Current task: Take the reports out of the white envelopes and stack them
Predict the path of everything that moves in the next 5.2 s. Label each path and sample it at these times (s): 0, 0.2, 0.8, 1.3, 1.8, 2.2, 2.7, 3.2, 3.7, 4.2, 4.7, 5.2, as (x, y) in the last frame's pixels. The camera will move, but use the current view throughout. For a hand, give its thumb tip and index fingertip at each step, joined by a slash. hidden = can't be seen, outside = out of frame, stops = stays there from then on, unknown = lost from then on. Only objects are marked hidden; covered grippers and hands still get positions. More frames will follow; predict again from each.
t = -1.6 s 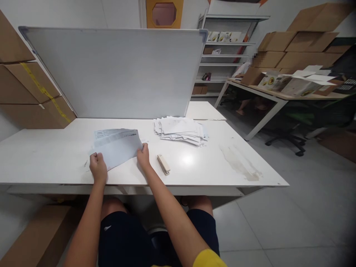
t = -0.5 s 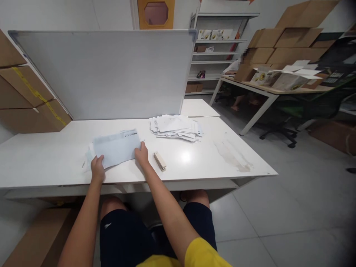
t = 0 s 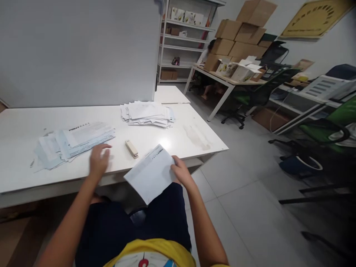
pale blue report sheets with blank back: (151, 174) (159, 169) (155, 166) (156, 166) (154, 161) (154, 160) (153, 126) (149, 119) stops
white PONY report sheets: (88, 133) (88, 133) (88, 133) (88, 133) (88, 133) (88, 133) (88, 133) (88, 133) (92, 138) (96, 133) (103, 130) (102, 128)
left hand: (111, 149)/(113, 146) (139, 155)/(141, 145) (138, 157)/(141, 146) (137, 154)/(138, 143) (136, 155)/(137, 145) (137, 156)/(140, 148) (133, 156)/(131, 143) (134, 159)/(133, 147) (100, 145)/(86, 140) (98, 144)/(93, 141) (93, 142)/(90, 141) (93, 143)/(95, 141)
right hand: (173, 167)/(168, 162) (179, 163)/(175, 158) (175, 163)/(170, 155) (177, 163)/(175, 153) (174, 163)/(174, 152) (174, 161)/(174, 151) (172, 130)/(174, 120) (162, 126)/(161, 124) (155, 140)/(158, 136) (156, 140)/(157, 138) (156, 138)/(156, 136) (157, 137)/(156, 136)

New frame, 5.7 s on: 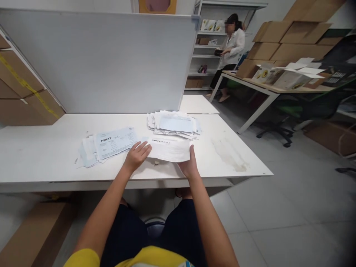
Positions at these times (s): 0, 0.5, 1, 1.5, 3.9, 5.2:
white PONY report sheets: (169, 149) (172, 153) (173, 160) (171, 157) (168, 164) (173, 166)
left hand: (147, 151)/(154, 149) (143, 155)/(133, 140) (141, 161)/(139, 145) (150, 164)/(149, 158) unknown
right hand: (188, 144)/(175, 142) (182, 153)/(183, 148) (185, 159)/(186, 157) (187, 160)/(191, 157) (193, 172)/(191, 172) (195, 171)/(197, 161)

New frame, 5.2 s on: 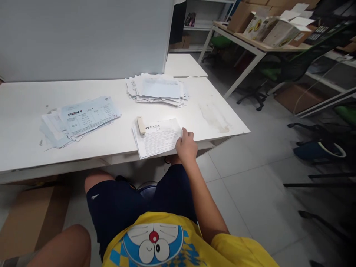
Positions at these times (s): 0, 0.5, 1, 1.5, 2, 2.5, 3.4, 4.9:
white PONY report sheets: (159, 137) (164, 136) (165, 136) (166, 136) (165, 135) (194, 129) (158, 87) (158, 87)
light blue PONY report sheets with table: (90, 116) (90, 116) (90, 116) (90, 116) (90, 116) (90, 116) (85, 116) (105, 123)
cream stapler: (141, 125) (141, 126) (140, 125) (139, 124) (140, 123) (139, 125) (133, 125) (133, 125)
right hand: (181, 139)/(183, 129) (143, 134)/(142, 122) (139, 137)/(139, 118) (148, 134)/(139, 127) (153, 136)/(142, 129) (200, 142)/(199, 127) (156, 108)/(155, 104) (162, 114)/(158, 115)

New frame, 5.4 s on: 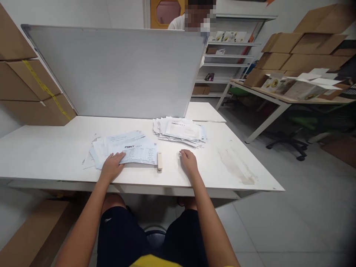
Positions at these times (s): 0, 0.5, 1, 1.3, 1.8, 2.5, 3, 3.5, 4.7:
light blue PONY report sheets with table: (137, 154) (130, 147) (154, 197) (155, 198) (172, 164) (179, 171) (177, 163) (179, 167) (174, 177)
left hand: (121, 162)/(125, 153) (116, 161)/(118, 157) (130, 202)/(139, 194) (129, 211)/(124, 192) (139, 174)/(141, 170) (147, 170)/(149, 164) (156, 172)/(156, 164) (153, 177)/(152, 176) (147, 181)/(147, 179)
right hand: (183, 152)/(178, 152) (185, 150)/(181, 151) (173, 198)/(170, 192) (176, 196)/(174, 192) (190, 173)/(193, 168) (201, 173)/(200, 171) (196, 173)/(198, 168) (196, 176)/(194, 175) (196, 183)/(193, 183)

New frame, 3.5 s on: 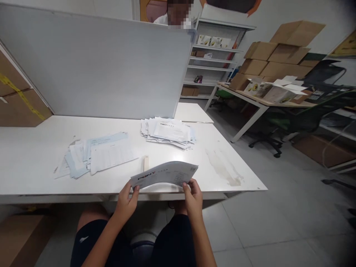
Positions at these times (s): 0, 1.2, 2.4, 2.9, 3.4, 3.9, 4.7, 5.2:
light blue PONY report sheets with table: (165, 174) (160, 185) (151, 182) (155, 199) (159, 200) (160, 198) (161, 204) (158, 203)
left hand: (137, 185)/(137, 183) (130, 191)/(131, 187) (125, 189)/(124, 184) (133, 199)/(132, 189) (137, 198)/(132, 185) (137, 194)/(132, 180) (139, 179)/(141, 167) (141, 183)/(144, 169)
right hand: (183, 181)/(182, 180) (184, 190)/(180, 189) (178, 189)/(182, 174) unknown

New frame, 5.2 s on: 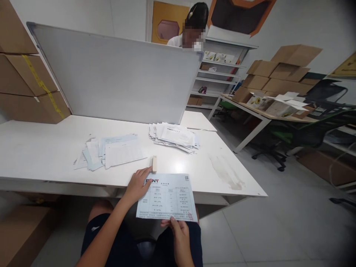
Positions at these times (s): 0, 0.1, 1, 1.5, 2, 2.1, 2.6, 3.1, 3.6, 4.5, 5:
light blue PONY report sheets with table: (167, 197) (167, 196) (173, 190) (176, 185) (198, 149) (190, 139) (177, 133) stops
white report sheets with faint print: (125, 153) (125, 153) (125, 153) (125, 153) (125, 153) (125, 153) (125, 153) (130, 149) (134, 151) (124, 138) (116, 136)
left hand: (150, 179)/(153, 167) (151, 179)/(153, 167) (152, 181)/(155, 167) (151, 178)/(157, 170) (157, 172)/(157, 157) (157, 173)/(158, 158) (154, 169)/(154, 154) (127, 159)/(125, 151) (129, 159)/(123, 150) (119, 154)/(117, 150) (113, 153)/(113, 152)
right hand: (172, 215)/(165, 222) (172, 214)/(166, 222) (176, 207)/(173, 212) (180, 200)/(178, 205) (199, 167)/(196, 169) (192, 153)/(191, 154) (182, 152)/(183, 153) (186, 164)/(187, 161) stops

